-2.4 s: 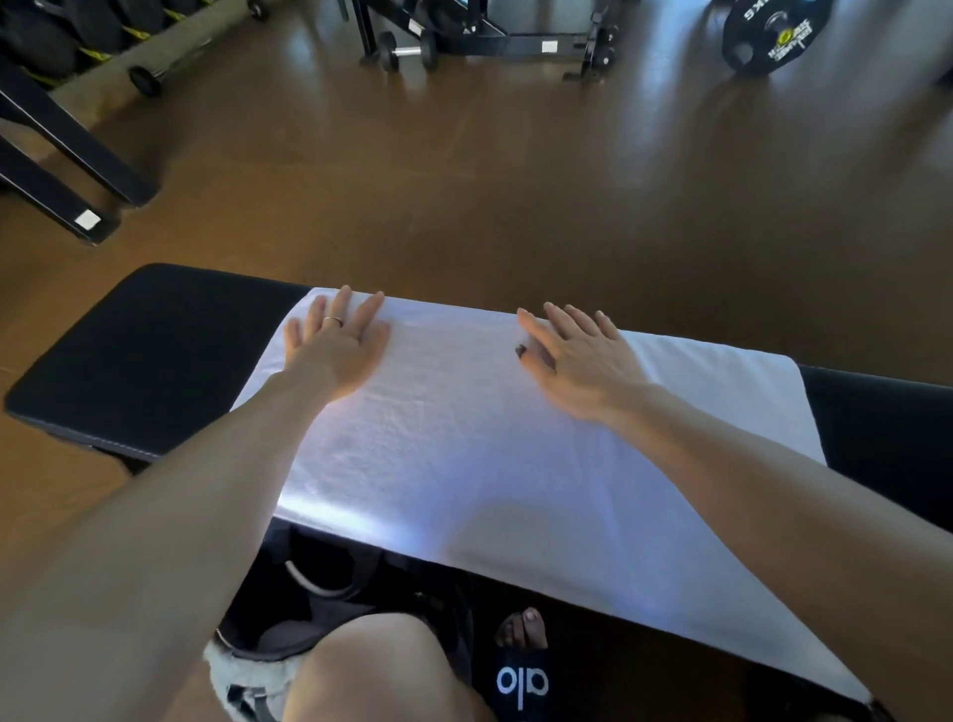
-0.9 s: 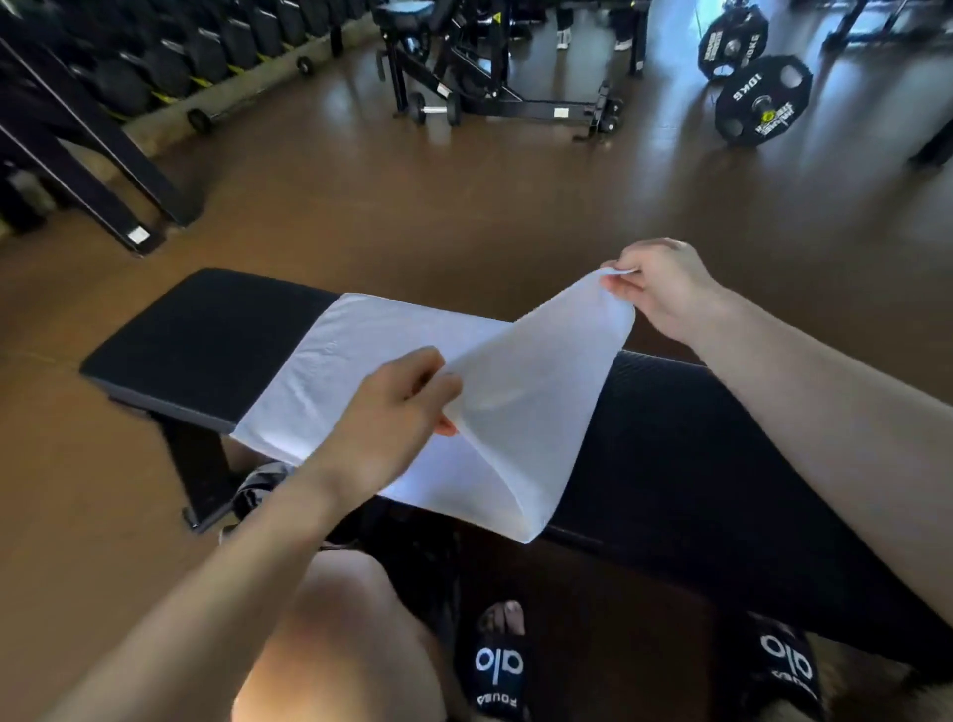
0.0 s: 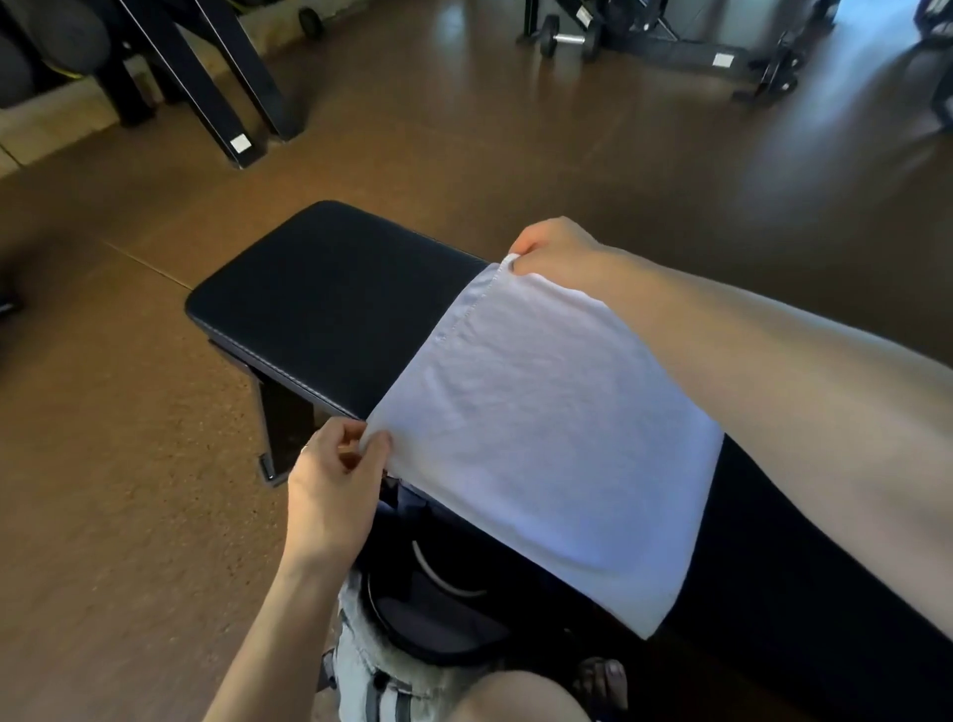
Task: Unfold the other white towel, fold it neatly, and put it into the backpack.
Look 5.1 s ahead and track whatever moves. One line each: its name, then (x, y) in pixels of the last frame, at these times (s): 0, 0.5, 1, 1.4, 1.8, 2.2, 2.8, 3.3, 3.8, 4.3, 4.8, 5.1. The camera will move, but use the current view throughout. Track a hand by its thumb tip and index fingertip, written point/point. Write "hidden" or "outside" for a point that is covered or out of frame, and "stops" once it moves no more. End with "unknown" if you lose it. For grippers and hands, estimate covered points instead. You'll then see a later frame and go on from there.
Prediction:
white towel: (548, 432) (543, 428) (576, 383) (666, 357) (748, 365) (779, 361) (773, 375) (760, 380) (810, 310) outside (808, 498) (818, 544)
left hand: (379, 430)/(381, 441) (376, 417)/(369, 419) (380, 338)/(387, 326) (452, 274)/(461, 263) (508, 261)/(512, 249) (533, 252)/(536, 240) (546, 233)/(547, 226) (533, 235)/(543, 203) (583, 173)/(597, 161) outside (566, 501)/(568, 508) (561, 555)/(565, 563)
right hand: (523, 270)/(509, 267) (535, 260)/(523, 260) (716, 201)/(708, 182) outside outside outside outside outside outside outside outside outside

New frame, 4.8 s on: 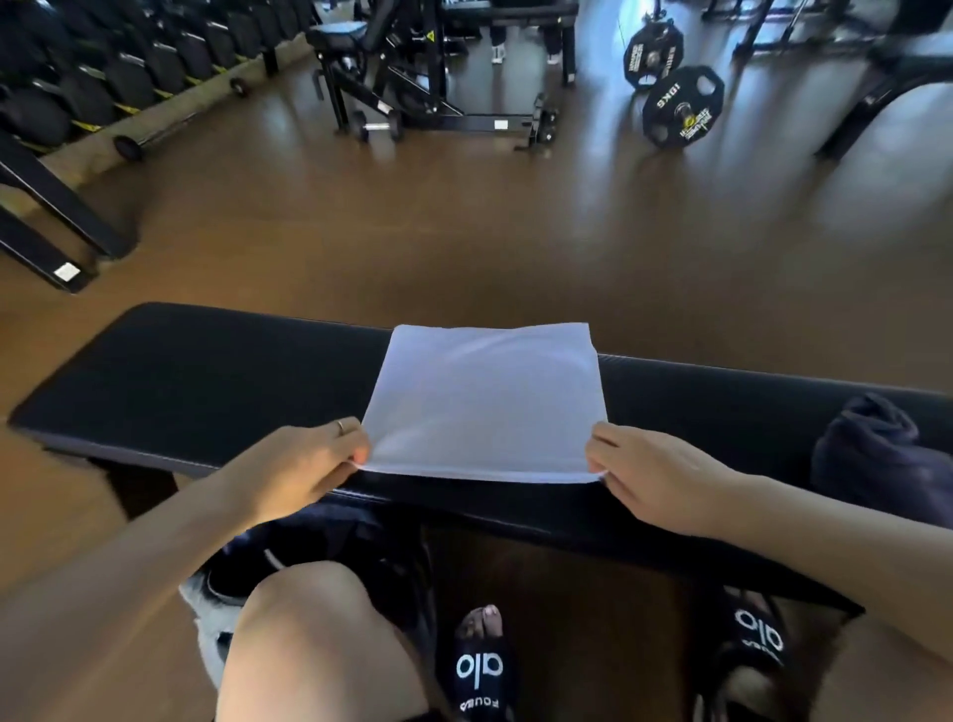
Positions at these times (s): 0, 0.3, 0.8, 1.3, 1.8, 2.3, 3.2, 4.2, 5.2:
white towel: (488, 405) (493, 429) (488, 435) (494, 438) (499, 443) (503, 442) (497, 427) (435, 432) (431, 436)
left hand: (349, 462)/(349, 465) (344, 496)/(349, 501) (432, 413)/(443, 389) (460, 384)/(447, 351) (478, 365)/(463, 332) (479, 365)/(458, 331) (621, 529)/(604, 527) (347, 504)/(370, 509) (339, 509)/(346, 522)
right hand: (598, 470)/(594, 474) (606, 517)/(604, 514) (519, 437)/(532, 422) (532, 413)/(564, 371) (528, 374)/(556, 338) (580, 356)/(595, 335) (615, 343)/(608, 325) (424, 319)/(412, 323) (416, 321)/(418, 325)

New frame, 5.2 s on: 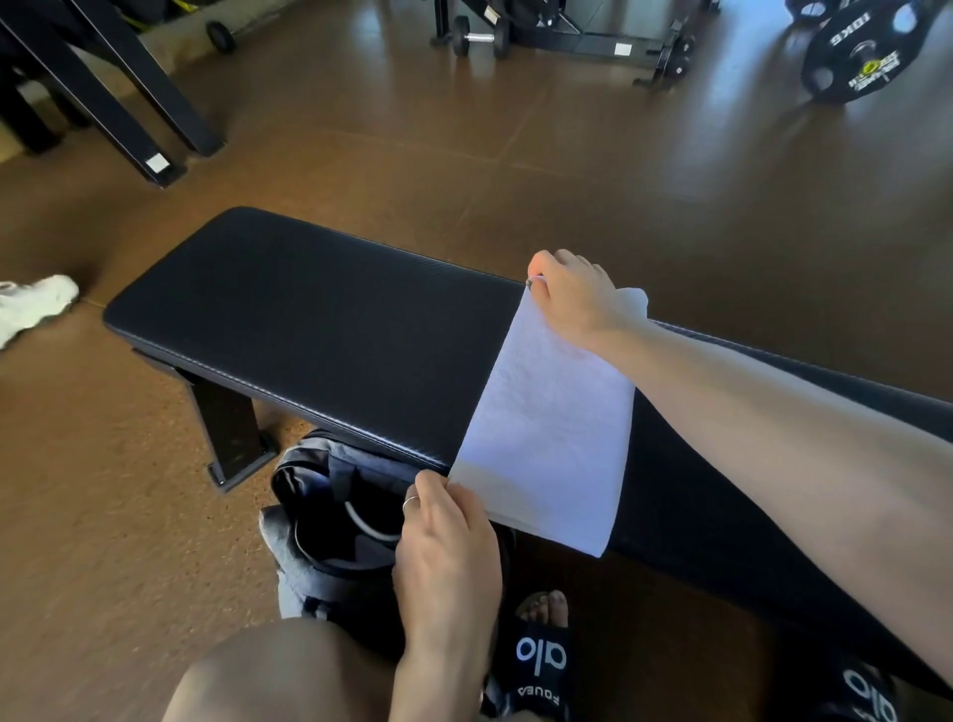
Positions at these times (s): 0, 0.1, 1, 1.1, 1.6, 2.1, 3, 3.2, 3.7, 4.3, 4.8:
white towel: (551, 420) (553, 419) (556, 414) (555, 417) (564, 411) (581, 414) (579, 383) (579, 382) (582, 380) (584, 373) (567, 361)
left hand: (445, 490)/(453, 508) (450, 485)/(455, 499) (442, 474)/(454, 483) (440, 477)/(454, 485) (443, 473)/(453, 483) (469, 479)/(504, 487) (518, 389)/(497, 408) (522, 388)/(499, 407) (500, 425)/(546, 407) (536, 413)/(532, 390) (530, 359)/(502, 351)
right hand: (542, 275)/(541, 280) (540, 272)/(539, 266) (578, 362)/(579, 319) (558, 391)/(551, 342) (583, 549)/(542, 462) (602, 524)/(579, 469) (624, 403)/(636, 424) (628, 414)/(644, 394) (609, 438)/(629, 428) (638, 397)/(647, 389) (613, 351)/(643, 354)

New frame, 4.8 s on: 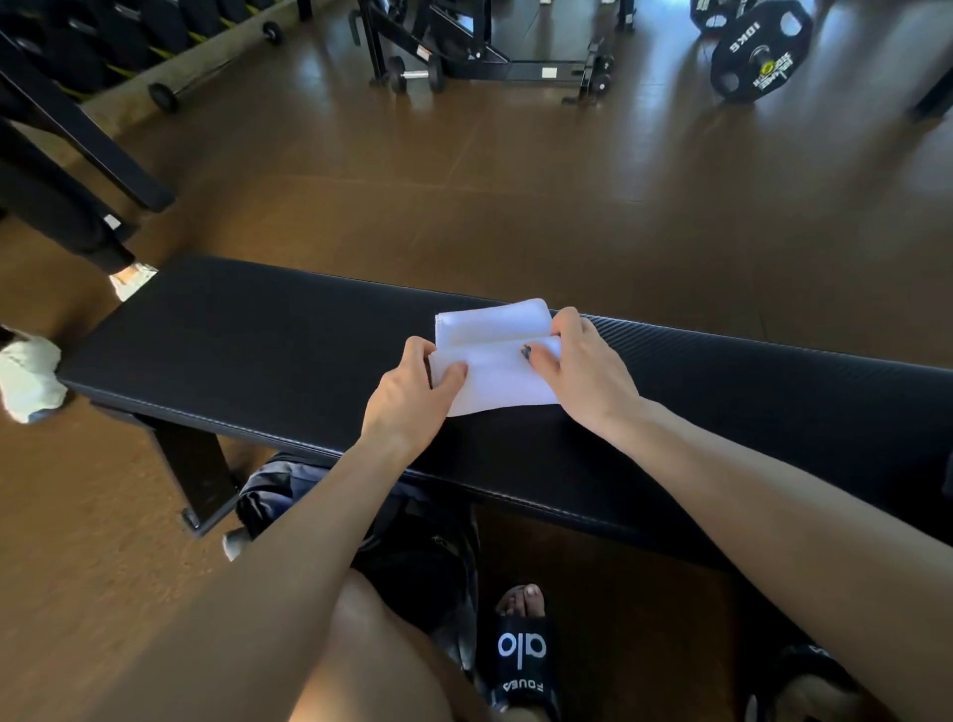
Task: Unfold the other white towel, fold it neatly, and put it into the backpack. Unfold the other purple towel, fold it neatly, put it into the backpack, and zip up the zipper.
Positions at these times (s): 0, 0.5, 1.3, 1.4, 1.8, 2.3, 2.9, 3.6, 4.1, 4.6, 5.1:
white towel: (494, 357) (496, 356) (497, 373) (496, 384) (471, 425) (408, 466) (299, 477) hidden hidden hidden hidden
purple towel: outside outside outside outside outside outside outside outside outside outside (829, 413)
left hand: (459, 359)/(436, 356) (474, 420)/(469, 370) (445, 355)/(438, 371) (445, 364)/(434, 383) (420, 402)/(419, 417) (375, 440)/(379, 433) (272, 534)/(269, 495) (302, 493)/(313, 477) (716, 432)/(737, 419) outside (811, 364)/(768, 342)
right hand: (533, 344)/(561, 343) (543, 389)/(542, 365) (549, 351)/(529, 345) (549, 361)/(530, 361) (528, 403)/(509, 402) (462, 449)/(451, 443) (318, 482)/(339, 475) (333, 565)/(352, 538) (835, 409)/(823, 394) outside (841, 346)/(834, 356)

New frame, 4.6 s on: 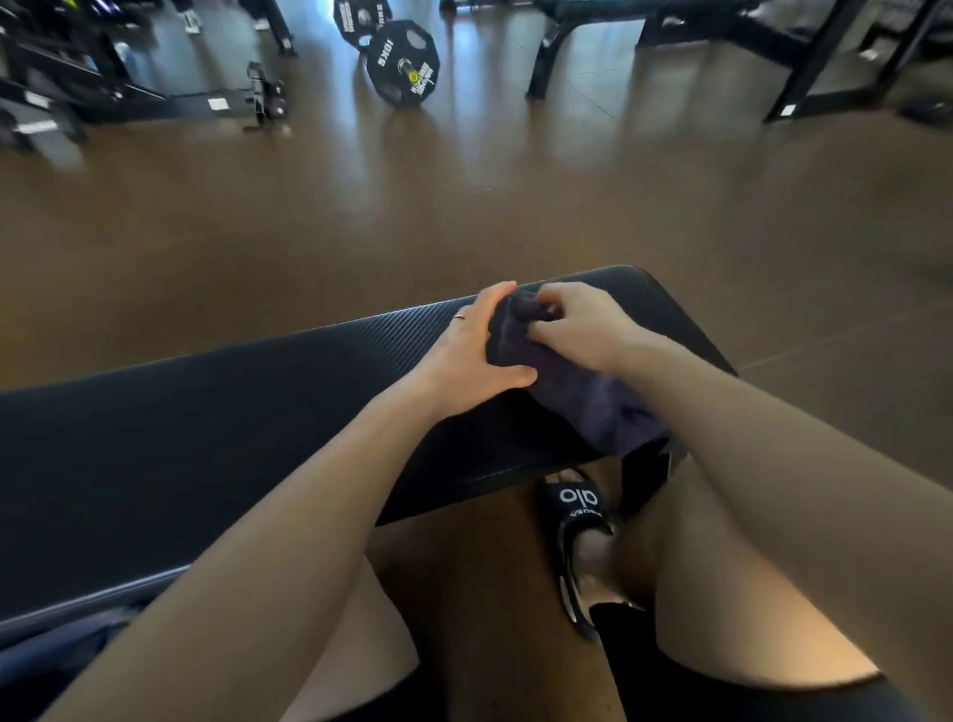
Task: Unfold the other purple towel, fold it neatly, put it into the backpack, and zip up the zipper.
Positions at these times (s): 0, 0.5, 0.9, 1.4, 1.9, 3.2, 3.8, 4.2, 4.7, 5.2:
purple towel: (581, 380) (450, 348) (425, 334) (386, 315) (325, 264) (342, 316) (329, 299) (347, 405) (336, 437) (346, 430)
left hand: (535, 374)/(516, 291) (413, 317)/(379, 311) (355, 298)/(337, 309) (283, 291)/(252, 283) (116, 199)/(102, 234) (178, 259)/(156, 283) (148, 378)/(117, 367) (152, 544)/(130, 542) (126, 463)/(108, 449) (147, 412)/(130, 375)
right hand: (532, 327)/(539, 333) (425, 295)/(424, 304) (425, 273)/(451, 280) (454, 267)/(461, 261) (490, 179)/(486, 174) (449, 254)/(454, 249) (501, 296)/(495, 287) (557, 425)/(540, 418) (383, 413)/(384, 407) (307, 387)/(305, 346)

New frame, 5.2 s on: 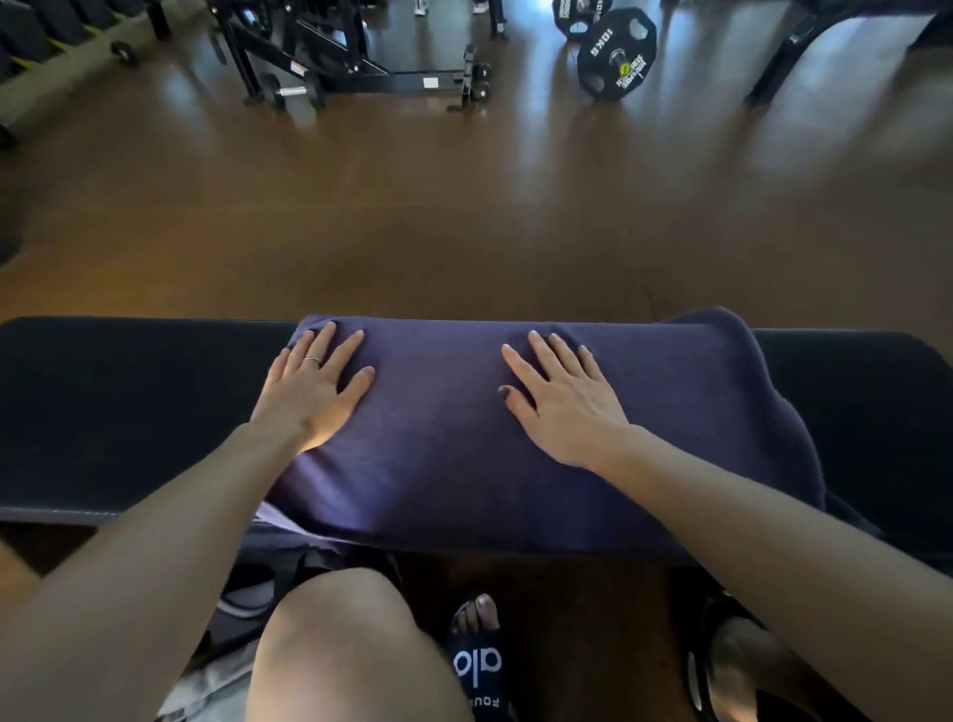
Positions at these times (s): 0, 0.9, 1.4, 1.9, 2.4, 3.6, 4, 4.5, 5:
purple towel: (529, 435) (505, 434) (499, 439) (499, 438) (499, 435) (494, 436) (490, 427) stops
left hand: (365, 367)/(356, 330) (609, 377)/(593, 333) (605, 377)/(592, 333) (604, 375)/(592, 332) (604, 379)/(592, 333) (605, 380)/(592, 333) (733, 474)/(734, 394) (731, 493)/(730, 409) (731, 492)/(728, 412)
right hand: (509, 385)/(510, 342) (720, 315)/(710, 293) (703, 328)/(703, 319) (724, 340)/(706, 325) (738, 316)/(710, 290) (764, 329)/(743, 318) (771, 359)/(758, 338) (809, 482)/(809, 430) (808, 511)/(818, 472)

